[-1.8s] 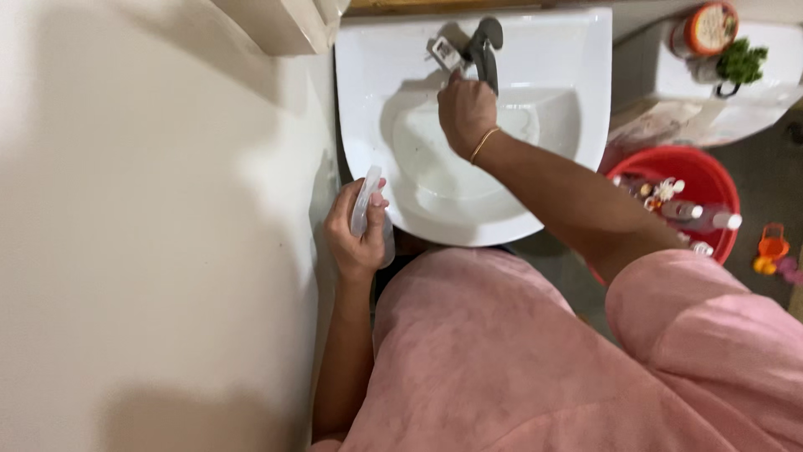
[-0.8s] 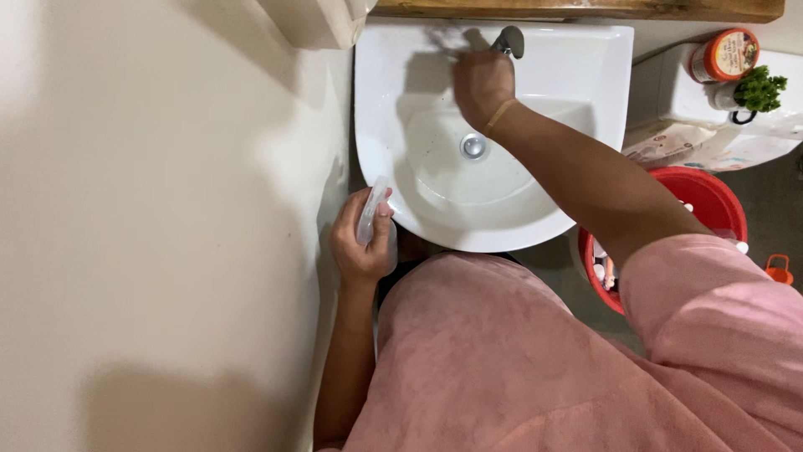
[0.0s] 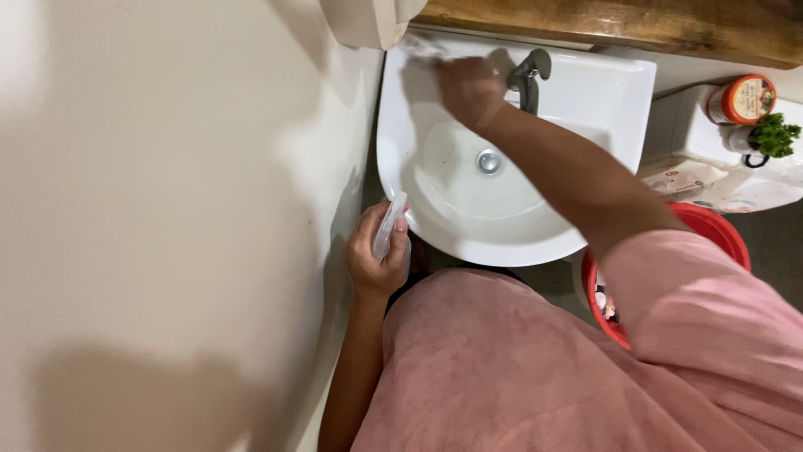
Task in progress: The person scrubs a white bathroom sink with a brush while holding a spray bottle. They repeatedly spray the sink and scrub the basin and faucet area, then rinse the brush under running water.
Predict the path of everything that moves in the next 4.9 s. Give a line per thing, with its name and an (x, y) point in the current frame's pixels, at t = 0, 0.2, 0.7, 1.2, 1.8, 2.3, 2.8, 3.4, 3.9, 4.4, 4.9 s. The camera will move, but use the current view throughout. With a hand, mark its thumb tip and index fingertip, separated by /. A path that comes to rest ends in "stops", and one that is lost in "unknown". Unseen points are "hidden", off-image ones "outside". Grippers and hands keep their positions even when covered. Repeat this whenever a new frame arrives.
white scrub brush with gray bristles: (427, 54) (408, 65) (413, 52) (431, 40) (423, 63) (421, 76) (454, 61) (468, 58) (424, 43) (424, 35) (433, 35)
translucent spray bottle: (391, 231) (394, 232) (394, 229) (397, 232) (394, 236) (393, 235) (383, 237) (385, 234) (402, 215) stops
left hand: (402, 218)/(396, 204) (405, 219)/(400, 206) (406, 218)/(400, 203) (408, 220)/(402, 206) (406, 224)/(399, 208) (404, 224)/(399, 210) (394, 226)/(389, 210) (396, 221)/(393, 206) (411, 204)/(402, 190) (411, 204)/(402, 189) (413, 210)/(405, 196)
right hand: (450, 81)/(450, 77) (434, 88)/(424, 71) (438, 64)/(424, 53) (461, 60)/(449, 44) (444, 89)/(442, 80) (437, 105)/(433, 87) (458, 94)/(464, 92) (507, 73)/(488, 53) (461, 59)/(444, 36) (461, 44)/(453, 30) (459, 47)/(455, 30)

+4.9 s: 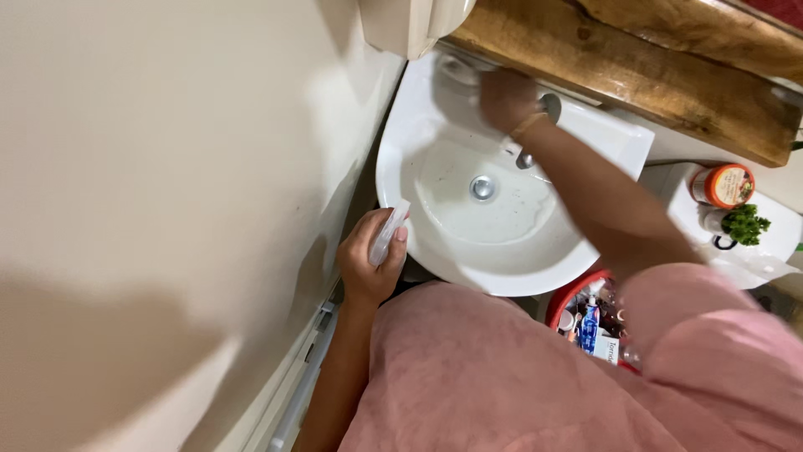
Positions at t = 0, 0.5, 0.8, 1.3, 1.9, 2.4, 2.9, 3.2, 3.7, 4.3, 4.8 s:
white scrub brush with gray bristles: (464, 73) (432, 73) (494, 87) (507, 93) (483, 105) (445, 67) (453, 73) (467, 99) (439, 73) (445, 71) (490, 90)
translucent spray bottle: (389, 235) (392, 236) (395, 234) (391, 236) (393, 249) (398, 243) (398, 244) (391, 240) (383, 244) (380, 245) (375, 249)
left hand: (401, 227)/(397, 212) (406, 228)/(400, 211) (410, 226)/(400, 210) (405, 228)/(399, 214) (405, 240)/(403, 225) (411, 236)/(413, 222) (410, 232)/(412, 218) (402, 230)/(405, 217) (396, 234)/(398, 221) (393, 235)/(393, 218) (388, 238)/(389, 223)
right hand: (485, 92)/(485, 75) (453, 91)/(452, 72) (507, 114)/(519, 104) (508, 124)/(516, 114) (488, 131)/(488, 122) (461, 96)/(463, 70) (470, 99)/(471, 99) (476, 120)/(485, 122) (456, 95)/(458, 82) (451, 99)/(451, 95) (494, 111)/(497, 110)

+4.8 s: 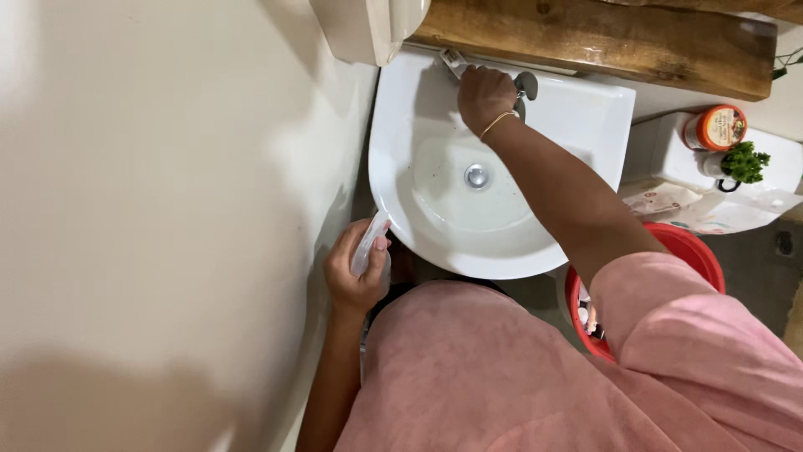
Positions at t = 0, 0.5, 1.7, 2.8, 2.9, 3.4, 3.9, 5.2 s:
white scrub brush with gray bristles: (458, 65) (454, 88) (419, 99) (454, 135) (468, 139) (522, 173) (434, 148) (448, 141)
translucent spray bottle: (371, 249) (364, 248) (373, 250) (387, 252) (386, 251) (406, 250) (414, 251) (402, 248)
left hand: (381, 235)/(380, 220) (376, 233)/(379, 220) (382, 237)/(386, 224) (399, 240)/(400, 227) (399, 239)/(400, 225) (420, 233)/(416, 224) (425, 238)/(421, 229) (416, 234)/(414, 225)
right hand: (466, 85)/(469, 83) (463, 116)/(465, 103) (431, 128)/(434, 96) (472, 175)/(474, 140) (487, 179)/(484, 143) (542, 210)/(538, 177) (458, 171)/(456, 161) (468, 164)/(477, 166)

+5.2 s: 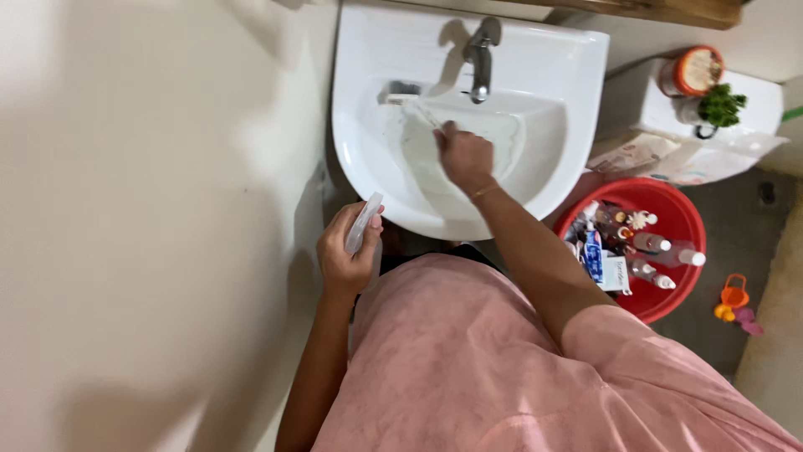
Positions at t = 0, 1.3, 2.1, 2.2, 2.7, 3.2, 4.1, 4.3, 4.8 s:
white scrub brush with gray bristles: (420, 110) (414, 116) (416, 113) (448, 123) (430, 114) (498, 124) (400, 96) (380, 105) (388, 115)
translucent spray bottle: (365, 230) (365, 225) (356, 205) (353, 207) (362, 210) (367, 215) (357, 224) (354, 227) (356, 208)
left hand: (378, 214)/(377, 204) (376, 210)/(376, 198) (370, 185)/(365, 178) (367, 187)/(362, 179) (374, 192)/(370, 184) (377, 196)/(374, 189) (366, 202)/(361, 196) (365, 207)/(361, 199) (366, 188)/(362, 185)
right hand: (443, 133)/(453, 134) (436, 138)/(449, 144) (439, 136)/(452, 143) (468, 142)/(480, 148) (450, 136)/(463, 142) (515, 148)/(527, 164) (424, 119)/(430, 131) (398, 128)/(412, 158) (401, 139)/(408, 161)

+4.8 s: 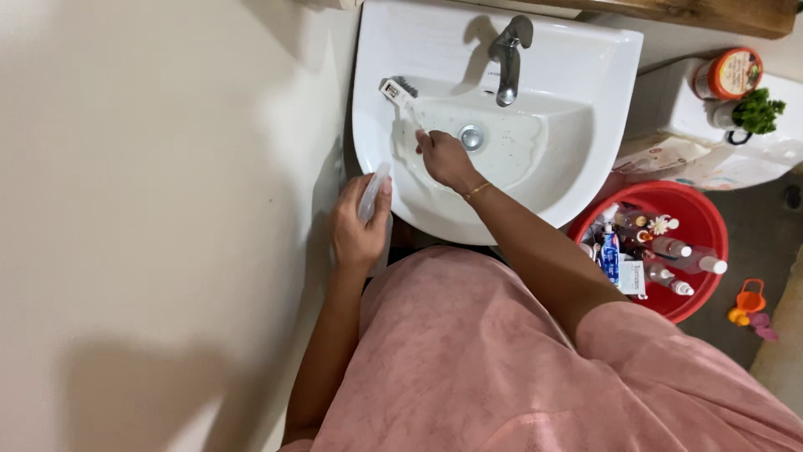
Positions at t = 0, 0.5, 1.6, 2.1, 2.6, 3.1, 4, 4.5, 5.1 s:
white scrub brush with gray bristles: (405, 107) (440, 143) (450, 21) (405, 27) (401, 21) (399, 19) (490, 14) outside outside
translucent spray bottle: (374, 203) (388, 140) (351, 194) (352, 213) (357, 224) (366, 214) (396, 219) (402, 216) (396, 232)
left hand: (385, 184)/(380, 180) (413, 112)/(397, 116) (359, 174)/(353, 167) (362, 193)/(359, 184) (370, 199)/(365, 189) (375, 200)/(371, 188) (400, 196)/(395, 186) (413, 204)/(405, 192) (403, 223)/(399, 211)
right hand: (417, 132)/(423, 154) (452, 176)/(458, 175) (456, 44)/(451, 28) (442, 57)/(436, 34) (439, 44)/(427, 25) (423, 52)/(414, 26) (495, 43)/(501, 36) outside outside

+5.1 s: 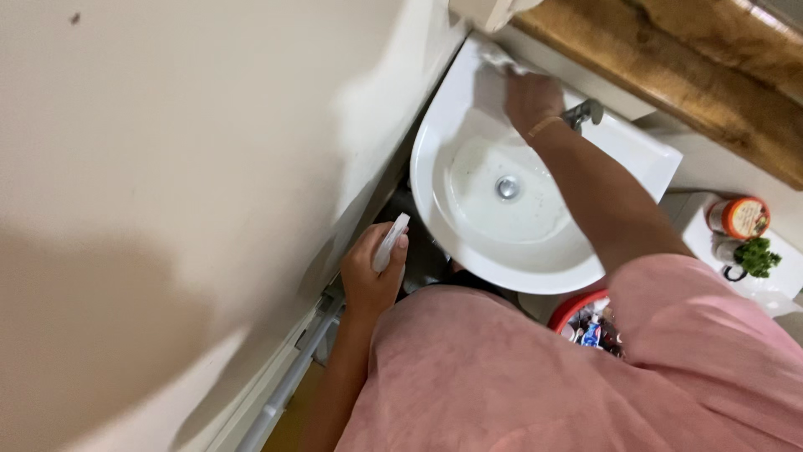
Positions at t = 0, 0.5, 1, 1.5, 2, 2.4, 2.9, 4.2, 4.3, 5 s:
white scrub brush with gray bristles: (498, 65) (457, 102) (445, 112) (479, 66) (476, 64) (532, 112) (516, 120) (536, 170) (511, 148) (602, 170)
translucent spray bottle: (390, 245) (391, 247) (389, 244) (389, 245) (392, 245) (393, 253) (392, 248) (441, 245) (446, 246) (442, 230)
left hand: (401, 237)/(399, 228) (404, 234)/(400, 223) (403, 234)/(400, 224) (403, 234)/(400, 223) (403, 235)/(402, 225) (405, 241)/(403, 228) (407, 241)/(403, 230) (462, 240)/(455, 227) (464, 242)/(456, 228) (465, 219)/(456, 209)
right hand: (520, 93)/(514, 70) (483, 120)/(470, 102) (473, 123)/(466, 109) (496, 96)/(491, 82) (487, 93)/(486, 75) (507, 137)/(521, 133) (494, 157)/(512, 141) (548, 192)/(532, 177) (540, 183)/(525, 169) (614, 197)/(625, 183)

